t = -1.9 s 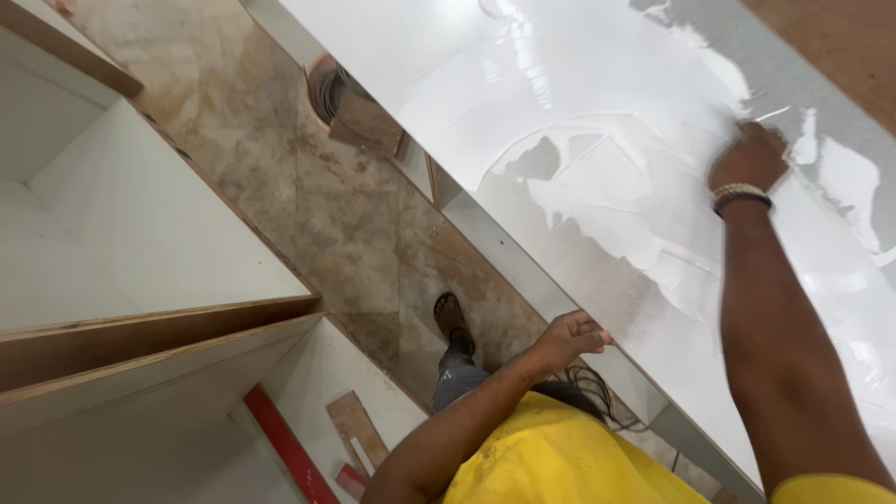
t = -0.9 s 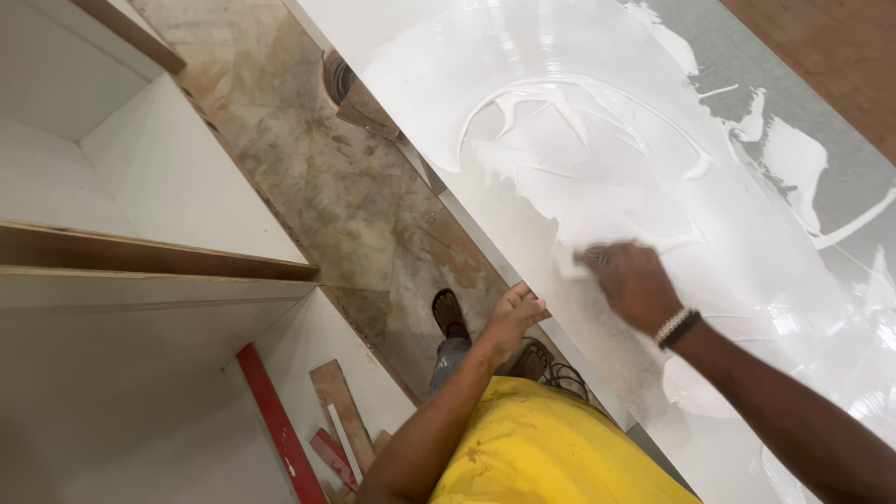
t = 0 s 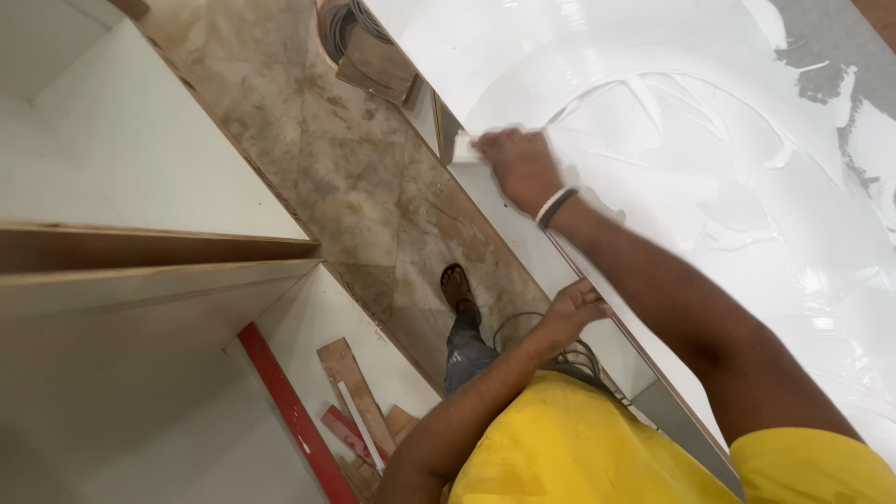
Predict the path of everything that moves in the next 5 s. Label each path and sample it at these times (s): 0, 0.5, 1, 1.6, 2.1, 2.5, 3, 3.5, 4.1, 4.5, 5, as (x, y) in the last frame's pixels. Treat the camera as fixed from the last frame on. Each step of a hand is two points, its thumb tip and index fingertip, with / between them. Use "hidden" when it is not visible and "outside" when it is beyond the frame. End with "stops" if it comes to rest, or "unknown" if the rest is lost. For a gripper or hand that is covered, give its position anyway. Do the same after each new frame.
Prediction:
small white plastic glue spreader: (468, 147) (686, 270) (823, 110) (499, 263) (808, 265) (824, 100) (512, 264) (757, 324) (796, 101) (524, 265) (756, 372)
long grey laminate sheet coated with white glue: (672, 182) (767, 239) (695, 200) (729, 226) (789, 255) (715, 220) (724, 232) (797, 274) (707, 230) (744, 256) (844, 315)
left hand: (607, 309)/(616, 286) (608, 308)/(598, 283) (579, 293)/(580, 272) (598, 322)/(605, 296) (632, 332)/(637, 315) (635, 338)/(644, 327) (632, 340)/(640, 325) (639, 355)/(639, 331) (640, 358)/(650, 352) (644, 359)/(653, 344) (668, 390)/(666, 363)
right hand: (499, 155)/(479, 144) (710, 287)/(695, 262) (819, 129)/(822, 106) (533, 265)/(513, 254) (825, 287)/(816, 276) (829, 127)/(830, 102) (542, 253)/(518, 248) (802, 339)/(784, 320) (799, 129)/(791, 103) (553, 265)/(527, 257) (800, 369)/(777, 347)

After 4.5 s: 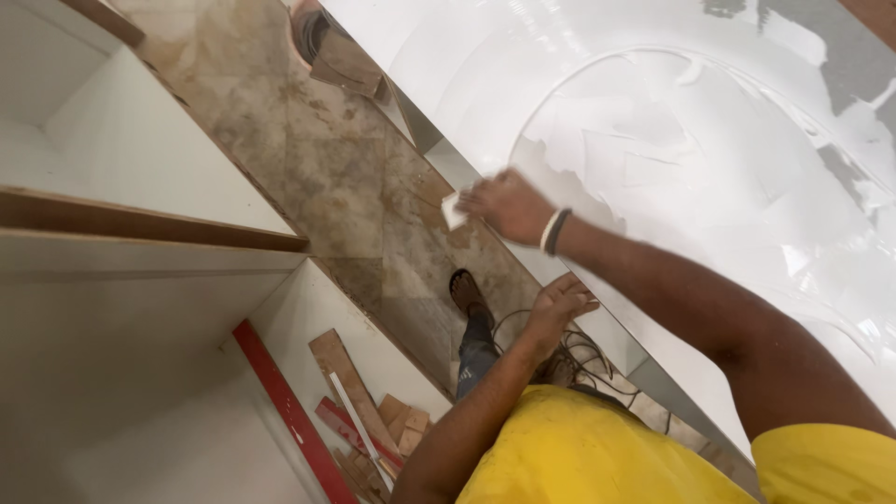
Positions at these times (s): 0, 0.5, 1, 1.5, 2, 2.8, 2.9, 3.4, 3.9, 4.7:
small white plastic glue spreader: (456, 210) (688, 295) (829, 87) (478, 185) (695, 320) (602, 79) (533, 135) (732, 269) outside (565, 332)
long grey laminate sheet coated with white glue: (665, 182) (748, 215) (686, 186) (676, 182) (746, 231) (705, 200) (706, 204) (758, 245) (756, 241) (748, 227)
left hand: (582, 295)/(592, 282) (608, 324)/(610, 302) (610, 319)/(622, 311) (601, 312)/(612, 297) (628, 347)/(629, 321) (618, 333)/(629, 317) (617, 332)/(626, 313) (651, 371)/(651, 339) (651, 350)/(662, 339) (659, 362)/(672, 348)
right hand: (484, 208)/(459, 202) (728, 286)/(705, 267) (825, 106)/(827, 82) (505, 189)/(480, 183) (726, 316)/(699, 300) (623, 102)/(611, 77) (562, 150)/(544, 135) (732, 291)/(710, 268) outside (600, 328)/(573, 319)

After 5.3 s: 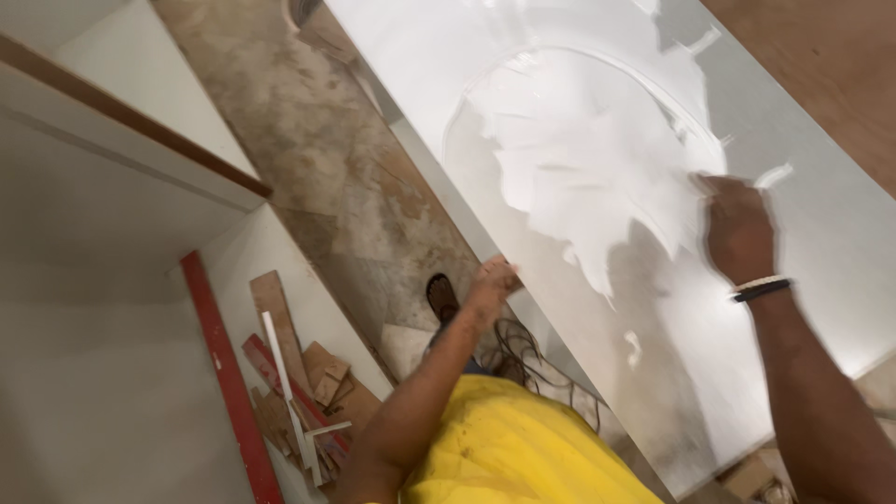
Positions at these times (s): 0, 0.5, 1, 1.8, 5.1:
small white plastic glue spreader: (700, 188) (611, 60) (468, 235) (712, 263) hidden
long grey laminate sheet coated with white glue: (616, 189) (637, 207) stops
left hand: (515, 267)/(525, 260) (233, 63)/(249, 54) unknown
right hand: (711, 209)/(701, 190) (620, 76)/(618, 61) (495, 229)/(472, 222) (726, 276)/(717, 260) unknown

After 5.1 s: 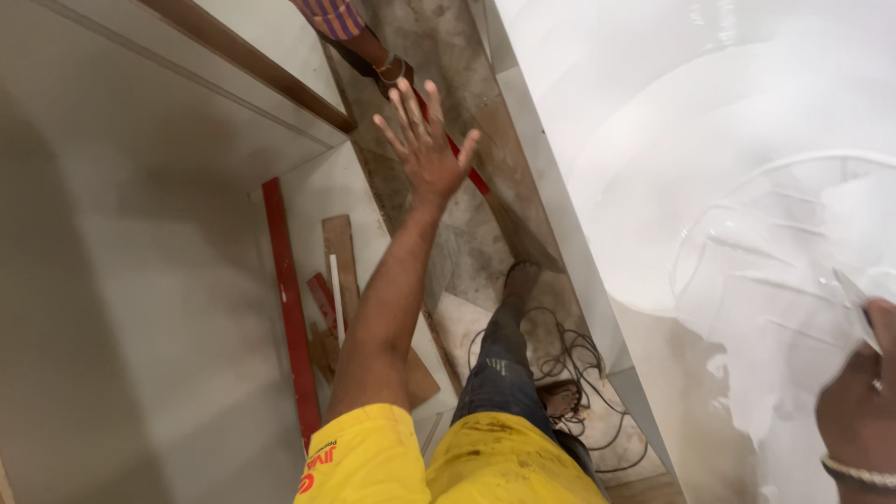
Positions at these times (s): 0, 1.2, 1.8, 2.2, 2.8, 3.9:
small white plastic glue spreader: hidden (858, 407) (861, 460) hidden hidden (760, 166)
long grey laminate sheet coated with white glue: (742, 196) (706, 112) (804, 190) (804, 190) (804, 190) (795, 239)
left hand: (479, 137)/(430, 92) (728, 481)/(707, 435) outside outside outside (580, 251)/(603, 258)

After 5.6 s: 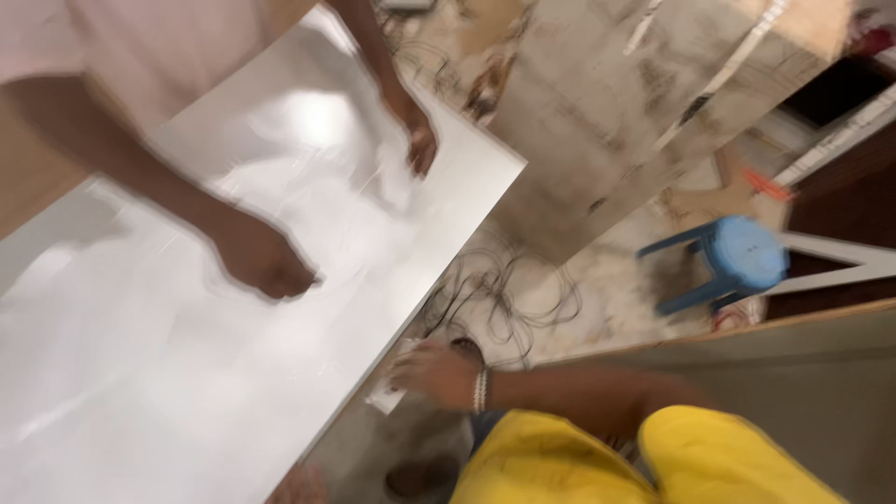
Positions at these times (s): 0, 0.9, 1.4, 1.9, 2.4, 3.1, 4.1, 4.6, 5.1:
small white plastic glue spreader: (391, 384) outside outside (135, 275) outside outside outside outside outside
long grey laminate sheet coated with white glue: (210, 280) outside outside outside outside outside outside outside outside
left hand: outside/(266, 474) outside outside outside outside outside outside outside outside
right hand: (411, 385)/(386, 380) (330, 261)/(334, 248) outside (124, 298)/(145, 290) outside outside outside outside outside

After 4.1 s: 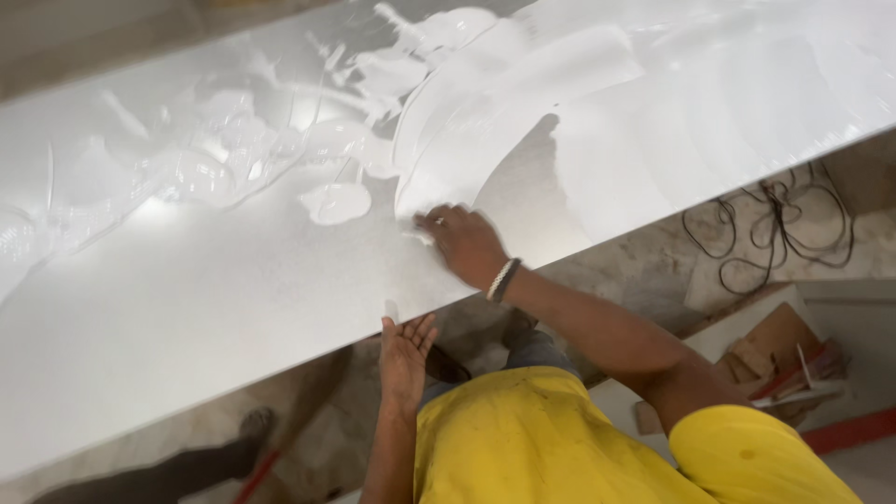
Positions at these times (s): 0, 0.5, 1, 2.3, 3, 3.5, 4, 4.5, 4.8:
small white plastic glue spreader: (419, 227) (515, 210) (578, 68) (528, 266) (446, 248) (422, 254) (430, 317) (514, 270) (559, 245)
long grey laminate sheet coated with white glue: (420, 189) (420, 180) (422, 172) (338, 203) (582, 213) (582, 213) (582, 213) (364, 163) (413, 134)
left hand: (384, 319)/(414, 305) (388, 317)/(402, 305) (329, 342)/(359, 325) (368, 347)/(405, 347) (382, 309)/(400, 322) (359, 309)/(378, 327) (347, 331)/(380, 346) unknown
right hand: (443, 227)/(430, 207) (527, 222)/(513, 202) (582, 80)/(582, 65) (553, 292)/(546, 266) (462, 259)/(461, 232) (424, 279)/(425, 253) (420, 336)/(430, 313) (482, 308)/(476, 294) (566, 254)/(566, 241)

